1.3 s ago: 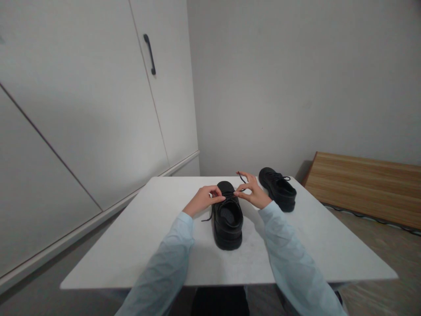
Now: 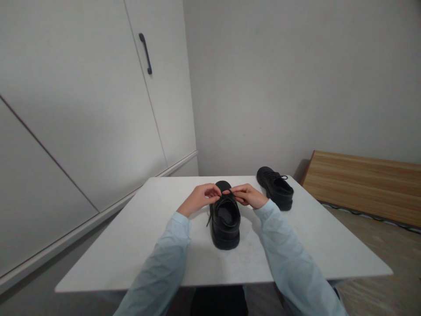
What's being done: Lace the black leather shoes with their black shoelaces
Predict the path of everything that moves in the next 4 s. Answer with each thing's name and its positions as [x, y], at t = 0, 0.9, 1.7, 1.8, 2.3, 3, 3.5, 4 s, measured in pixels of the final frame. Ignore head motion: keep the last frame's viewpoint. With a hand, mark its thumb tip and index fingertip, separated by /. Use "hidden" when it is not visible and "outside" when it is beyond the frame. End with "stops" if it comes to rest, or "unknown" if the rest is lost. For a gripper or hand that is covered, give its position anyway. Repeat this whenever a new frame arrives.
left hand: [220, 198]/[220, 197] [214, 191]/[219, 193] [226, 193]/[225, 194] [227, 193]/[226, 194] [225, 195]/[224, 196] [225, 193]/[225, 194] [225, 194]/[224, 194] [220, 195]/[220, 197]
right hand: [231, 195]/[223, 193] [231, 194]/[223, 192] [227, 195]/[223, 195] [228, 194]/[224, 195] [228, 194]/[225, 197] [229, 193]/[225, 194] [229, 193]/[228, 194] [234, 193]/[234, 194]

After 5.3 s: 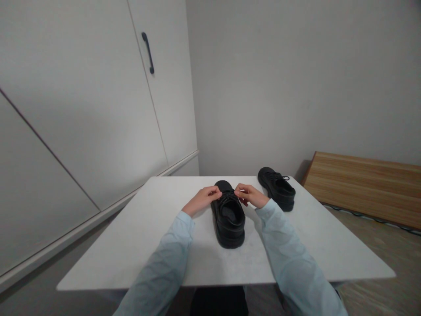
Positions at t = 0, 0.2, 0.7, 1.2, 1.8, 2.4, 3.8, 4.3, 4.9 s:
black leather shoe: [228, 215] [228, 215] [228, 215] [228, 215] [228, 215] [225, 214] [239, 189] [252, 184] [255, 185]
black shoelace: [228, 194] [228, 194] [227, 194] [227, 194] [228, 192] [240, 169] [240, 169] [240, 169] hidden
left hand: [223, 194]/[217, 200] [222, 194]/[217, 200] [221, 196]/[216, 201] [222, 197]/[215, 202] [210, 182]/[210, 191] [209, 188]/[210, 191] [207, 194]/[209, 194] stops
right hand: [234, 192]/[238, 196] [233, 193]/[239, 196] [234, 194]/[240, 198] [233, 195]/[240, 199] [232, 189]/[236, 191] [218, 227]/[221, 212] [241, 196]/[243, 193] [253, 190]/[256, 188] [260, 191]/[262, 190]

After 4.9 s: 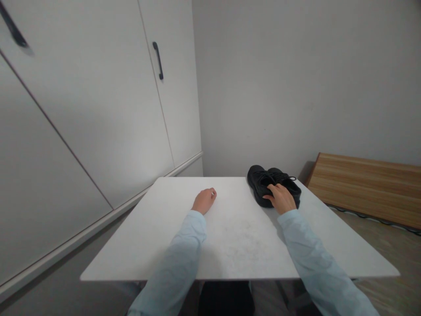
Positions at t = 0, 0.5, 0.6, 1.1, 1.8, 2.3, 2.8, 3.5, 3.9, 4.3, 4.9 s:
black leather shoe: [262, 186] [262, 187] [263, 186] [263, 186] [263, 186] [263, 186] [263, 187] [262, 187] [262, 187] [246, 192] [236, 202]
left hand: [214, 194]/[216, 196] [214, 195]/[216, 196] [214, 195]/[216, 196] [216, 193]/[218, 195] [226, 201]/[226, 202] [225, 200]/[225, 202] [224, 199]/[225, 202] [223, 200]/[224, 202] [221, 197]/[222, 199] [218, 192]/[219, 193] [219, 187]/[219, 188]
right hand: [265, 192]/[267, 191] [266, 195]/[269, 189] [266, 194]/[268, 189] [239, 200]/[238, 197] [229, 209]/[226, 210] [243, 195]/[241, 193] [265, 187]/[267, 181] [267, 194]/[264, 188] [263, 194]/[260, 190] [247, 199]/[246, 197] [231, 216]/[233, 213]

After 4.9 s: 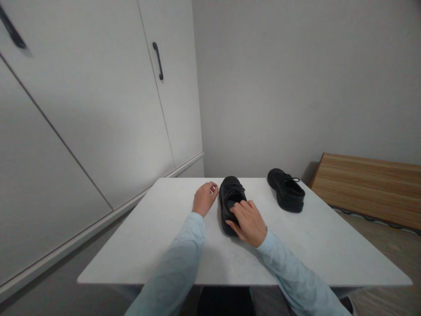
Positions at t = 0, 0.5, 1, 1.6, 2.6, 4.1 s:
black leather shoe: [232, 205] [228, 212] stops
black shoelace: [235, 187] [235, 187] [235, 187] [230, 191] [229, 192] [236, 196]
left hand: [217, 188]/[217, 189] [227, 192]/[230, 188] [227, 193]/[231, 190] [228, 193]/[231, 190] [225, 189]/[230, 189] [229, 195]/[230, 193]
right hand: [228, 219]/[230, 216] [222, 231]/[225, 225] [232, 215]/[231, 214] [231, 191]/[234, 188] [230, 198]/[230, 197] [240, 187]/[242, 188]

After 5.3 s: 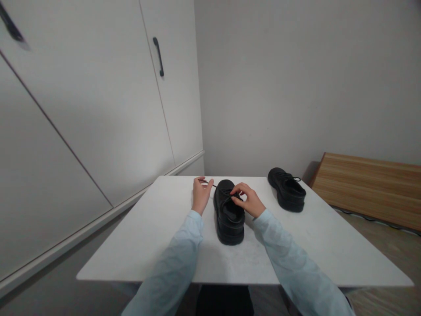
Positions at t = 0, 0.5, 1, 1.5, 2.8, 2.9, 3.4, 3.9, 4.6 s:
left hand: [211, 179]/[205, 178] [230, 191]/[225, 191] [230, 197]/[228, 196] [226, 196]/[227, 196] [227, 197]/[228, 195] [227, 197]/[227, 195] [225, 197]/[225, 195] [231, 198]/[228, 196] [227, 191]/[225, 189]
right hand: [233, 197]/[232, 196] [234, 196]/[231, 194] [235, 200]/[231, 194] [233, 196]/[230, 196] [234, 194]/[233, 194] [233, 195]/[232, 193] [232, 195]/[230, 195] [237, 189]/[237, 189] [238, 187]/[239, 188]

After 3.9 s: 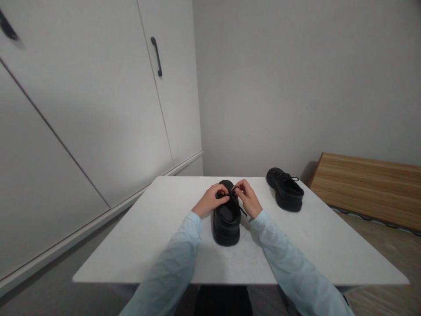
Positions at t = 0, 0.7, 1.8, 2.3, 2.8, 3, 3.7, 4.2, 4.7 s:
left hand: [229, 198]/[227, 196] [226, 191]/[224, 189] [214, 180]/[217, 186] [220, 186]/[221, 188] [225, 193]/[228, 191] stops
right hand: [235, 189]/[236, 189] [236, 187]/[237, 188] [247, 180]/[242, 186] [244, 181]/[237, 191] [235, 191]/[236, 193] [231, 195]/[233, 196] [231, 191]/[234, 193] [231, 192]/[235, 187] [234, 190]/[238, 186]

